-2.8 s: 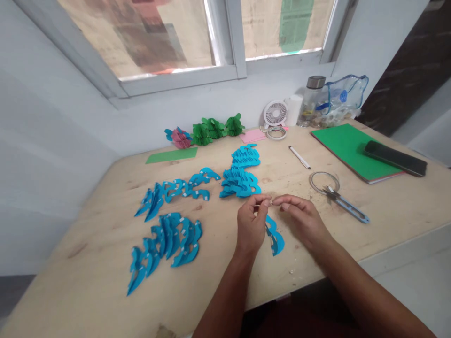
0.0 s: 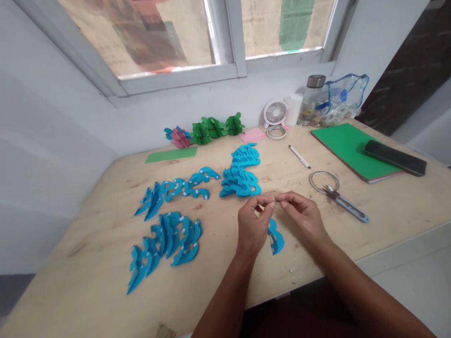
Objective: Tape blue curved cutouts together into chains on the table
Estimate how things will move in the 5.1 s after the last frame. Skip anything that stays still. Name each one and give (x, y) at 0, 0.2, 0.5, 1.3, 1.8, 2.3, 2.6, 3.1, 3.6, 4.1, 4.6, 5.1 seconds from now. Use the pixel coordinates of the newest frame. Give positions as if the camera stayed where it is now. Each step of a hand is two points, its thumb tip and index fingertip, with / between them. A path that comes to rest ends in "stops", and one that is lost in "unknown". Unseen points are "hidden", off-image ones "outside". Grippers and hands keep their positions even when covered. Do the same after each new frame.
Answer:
right hand: (281, 203)/(277, 202) (280, 204)/(275, 202) (280, 203)/(275, 203) (278, 205)/(275, 204) (279, 208)/(273, 208) (278, 208)/(271, 211) (277, 210)/(273, 212) (277, 204)/(279, 204) (278, 204)/(283, 206) (283, 203)/(288, 203) (282, 201)/(282, 198) (282, 201)/(282, 199)

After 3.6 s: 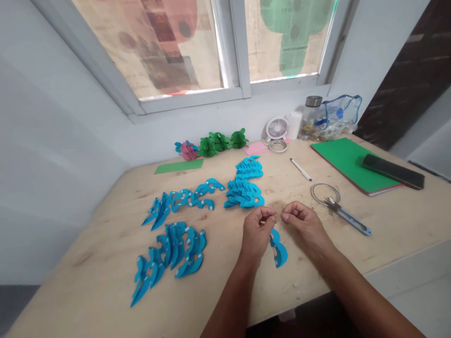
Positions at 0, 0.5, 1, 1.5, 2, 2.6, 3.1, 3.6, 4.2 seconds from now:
left hand: (276, 218)/(275, 216) (275, 218)/(276, 217) (276, 218)/(276, 217) (275, 218)/(276, 217) (272, 217)/(273, 214) (270, 217)/(271, 214) (269, 216)/(270, 213) stops
right hand: (281, 214)/(286, 217) (286, 213)/(290, 214) (285, 212)/(285, 208) (284, 212)/(284, 210) (270, 159)/(275, 165) (262, 137)/(261, 131) (261, 139)/(261, 137) (257, 133)/(262, 135) (259, 135)/(263, 140)

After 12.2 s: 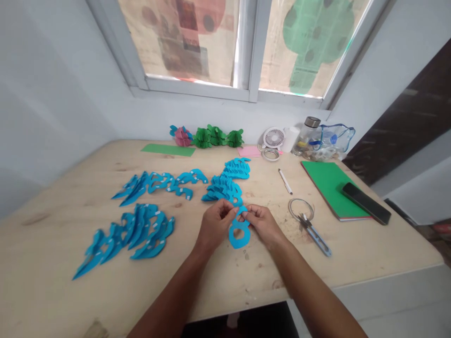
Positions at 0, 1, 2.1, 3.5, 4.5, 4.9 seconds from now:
blue curved paper cutout: (240, 228) (267, 211) (246, 227) stops
left hand: (236, 209)/(233, 215) (257, 246)/(236, 249) (245, 214)/(246, 209) (248, 219)/(247, 216) stops
right hand: (241, 213)/(240, 218) (267, 198)/(264, 198) (245, 209)/(242, 216) (308, 220)/(306, 219) stops

